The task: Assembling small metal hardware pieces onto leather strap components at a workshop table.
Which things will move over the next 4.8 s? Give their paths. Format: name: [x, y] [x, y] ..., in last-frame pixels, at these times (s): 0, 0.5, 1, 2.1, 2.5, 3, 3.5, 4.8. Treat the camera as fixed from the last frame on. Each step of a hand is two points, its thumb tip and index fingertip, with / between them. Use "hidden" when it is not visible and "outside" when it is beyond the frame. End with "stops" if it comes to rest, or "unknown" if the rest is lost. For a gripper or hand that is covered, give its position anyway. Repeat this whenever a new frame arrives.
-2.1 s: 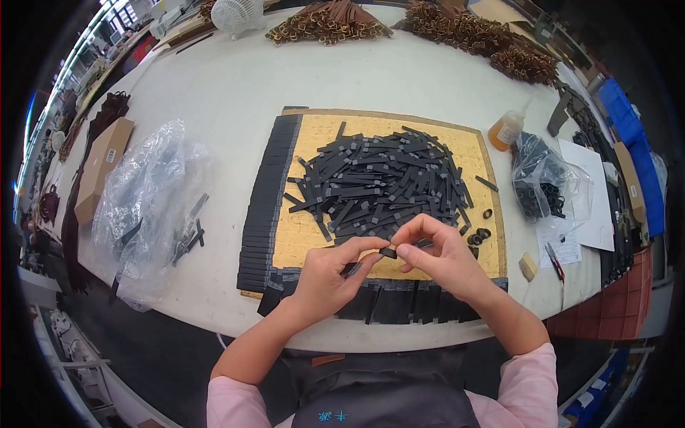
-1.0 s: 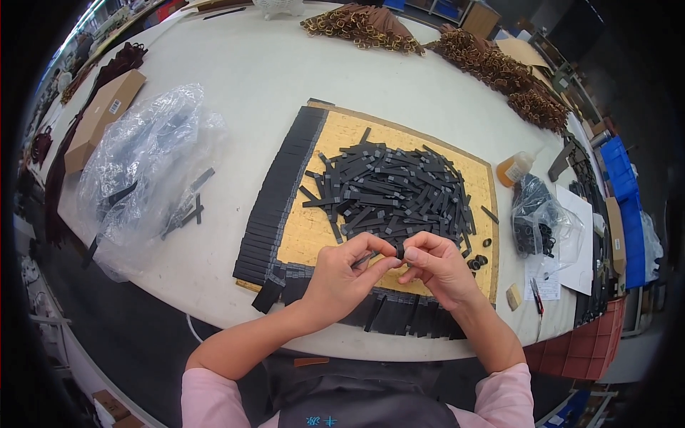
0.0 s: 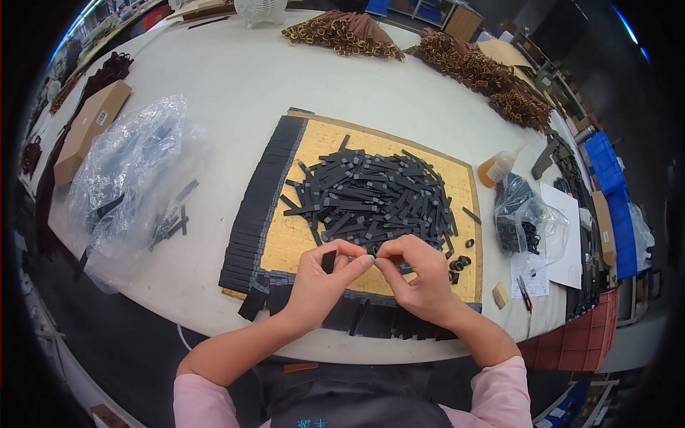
black leather keeper strip: [374, 258] [376, 257] [369, 264] [367, 249] [367, 258] [371, 259] [398, 274] [447, 250]
black leather keeper strip: [329, 261] [347, 270] [335, 260] [334, 258] [334, 258] [342, 262] [361, 292] [356, 249]
left hand: [369, 259]/[366, 259] [368, 267]/[367, 259] [366, 263]/[359, 263] [365, 258]/[356, 258] [364, 263]/[360, 263] [366, 264]/[362, 263] [395, 288]/[404, 255] [360, 237]/[375, 251]
right hand: [379, 263]/[382, 255] [379, 262]/[381, 259] [375, 264]/[378, 261] [375, 259]/[376, 251] [373, 266]/[376, 259] [374, 258]/[375, 255] [411, 269]/[397, 276] [475, 236]/[475, 239]

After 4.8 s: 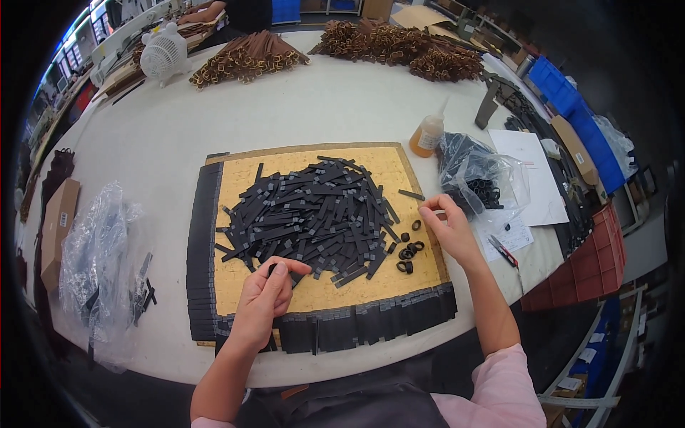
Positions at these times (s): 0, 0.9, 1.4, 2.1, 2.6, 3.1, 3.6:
black leather keeper strip: [285, 275] [300, 299] [312, 318] [313, 304] [326, 319] [327, 294] [318, 290]
left hand: [283, 263]/[305, 270] [287, 277]/[325, 260] [308, 314]/[302, 308] [307, 305]/[312, 299] [312, 321]/[316, 317] [307, 301]/[306, 289] [306, 299]/[305, 290]
right hand: [419, 215]/[421, 218] [318, 314]/[321, 301] [325, 335]/[334, 328] [322, 293]/[325, 295] [326, 314]/[321, 311] [331, 303]/[321, 289] [325, 296]/[324, 284]

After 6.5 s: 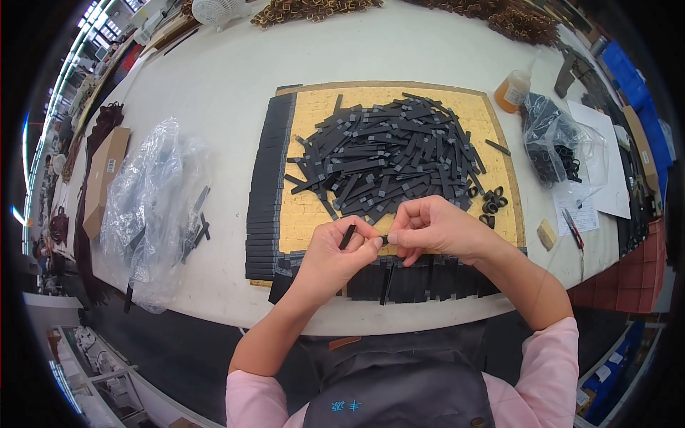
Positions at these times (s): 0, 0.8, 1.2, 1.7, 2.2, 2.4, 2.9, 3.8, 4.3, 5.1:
black leather keeper strip: [384, 240] [396, 238] [402, 248] [402, 249] [401, 252] [402, 252] [403, 254] [401, 245] [400, 249] [393, 232]
black leather keeper strip: [348, 236] hidden hidden hidden hidden hidden hidden hidden hidden [360, 256]
left hand: [383, 240]/[379, 242] [384, 250]/[383, 238] [392, 256]/[392, 244] [387, 258]/[392, 245] [385, 257]/[392, 244] [385, 258]/[393, 245] [387, 257]/[396, 244] [386, 254]/[394, 237] [396, 261]/[399, 244] [383, 244]/[381, 238]
right hand: [388, 238]/[397, 240] [400, 246]/[410, 239] [408, 256]/[414, 246] [408, 259]/[410, 244] [411, 260]/[412, 247] [411, 261]/[411, 248] [412, 259]/[412, 250] [406, 252]/[410, 246] [406, 247]/[405, 252] [397, 233]/[397, 229]

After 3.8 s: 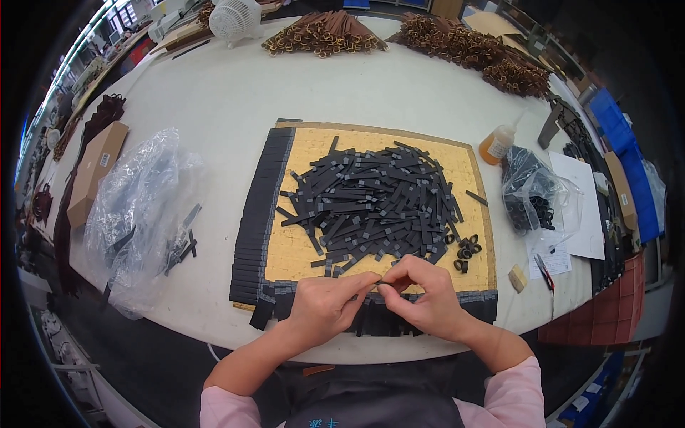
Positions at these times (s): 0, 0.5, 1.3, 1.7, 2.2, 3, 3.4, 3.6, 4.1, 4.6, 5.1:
black leather keeper strip: [380, 282] [379, 286] [374, 270] [368, 269] [363, 265] [363, 272] [367, 268] [366, 272] [365, 274] [373, 278] [370, 269]
black leather keeper strip: hidden hidden [341, 290] [341, 284] [329, 278] [339, 279] [333, 288] [334, 284] [334, 289] [338, 290] [343, 271]
left hand: [366, 290]/[375, 275] [374, 297]/[379, 281] [363, 281]/[362, 275] [362, 279]/[360, 271] [358, 274]/[355, 271] [360, 274]/[356, 277] [356, 275]/[356, 272] [364, 278]/[357, 276] [360, 279]/[355, 274] [368, 291]/[366, 277] [367, 277]/[364, 272]
right hand: [384, 290]/[388, 284] [385, 284]/[383, 289] [378, 272]/[378, 268] [377, 268]/[375, 269] [371, 273]/[371, 264] [367, 284]/[372, 278] [372, 280]/[376, 271] [371, 284]/[373, 276] [372, 282]/[373, 275] [383, 275]/[378, 268] [379, 270]/[377, 264]

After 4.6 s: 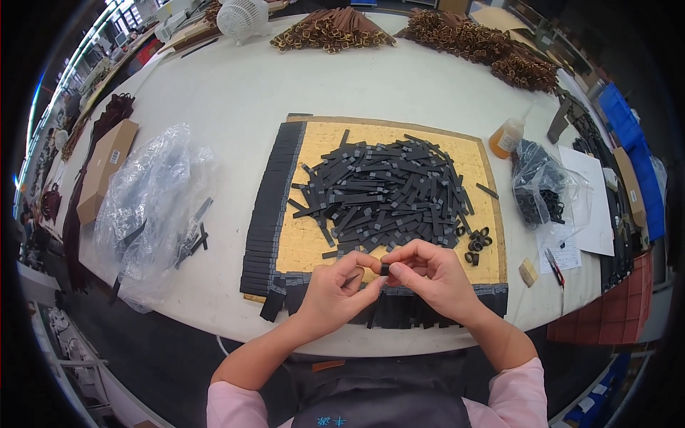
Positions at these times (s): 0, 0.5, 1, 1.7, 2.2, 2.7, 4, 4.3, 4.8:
black leather keeper strip: [384, 270] [382, 261] [379, 258] [378, 259] [379, 257] [383, 253] [392, 254] [388, 270] [489, 233]
black leather keeper strip: [349, 281] [354, 263] [357, 258] [357, 259] [352, 257] [339, 259] [354, 280] [358, 287] [355, 253]
left hand: [379, 282]/[377, 269] [378, 269]/[375, 264] [375, 263]/[373, 262] [375, 262]/[373, 262] [373, 260]/[372, 259] [375, 259]/[376, 254] [383, 275]/[380, 250] [389, 282]/[390, 255] [358, 248]/[373, 247]
right hand: [395, 266]/[389, 260] [390, 262]/[389, 256] [384, 261]/[388, 258] [384, 260]/[387, 255] [384, 263]/[385, 252] [387, 265]/[385, 244] [399, 252]/[382, 241] [397, 260]/[383, 252] [483, 239]/[484, 229]

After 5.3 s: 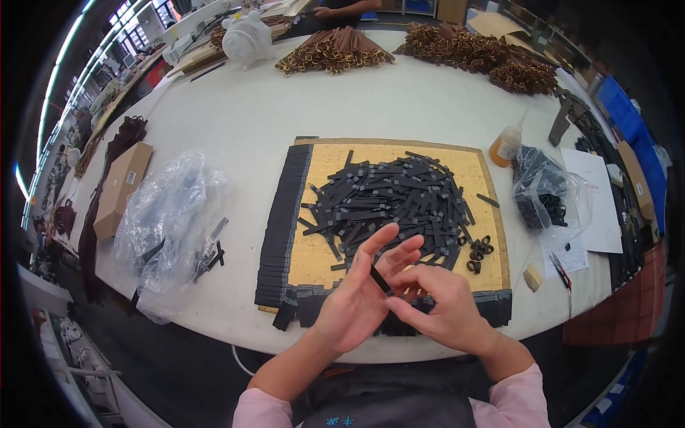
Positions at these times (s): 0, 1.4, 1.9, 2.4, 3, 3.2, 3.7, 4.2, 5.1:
black leather keeper strip: [380, 280] [397, 268] [392, 268] [391, 267] [398, 273] [398, 277] [392, 283] [389, 278] [385, 276]
left hand: [358, 248]/[390, 227] [384, 276]/[384, 262] [380, 274]/[381, 262] [381, 274]/[381, 262] [382, 276]/[383, 275] [384, 276]/[386, 278] [387, 282]/[387, 282] [384, 281]/[381, 281] unknown
right hand: [402, 294]/[405, 284] [399, 277]/[393, 264] [398, 278]/[397, 265] [396, 276]/[394, 263] [411, 264]/[403, 260] [410, 273]/[398, 267] [396, 282]/[398, 279] [393, 280]/[397, 280] [389, 275]/[393, 277]

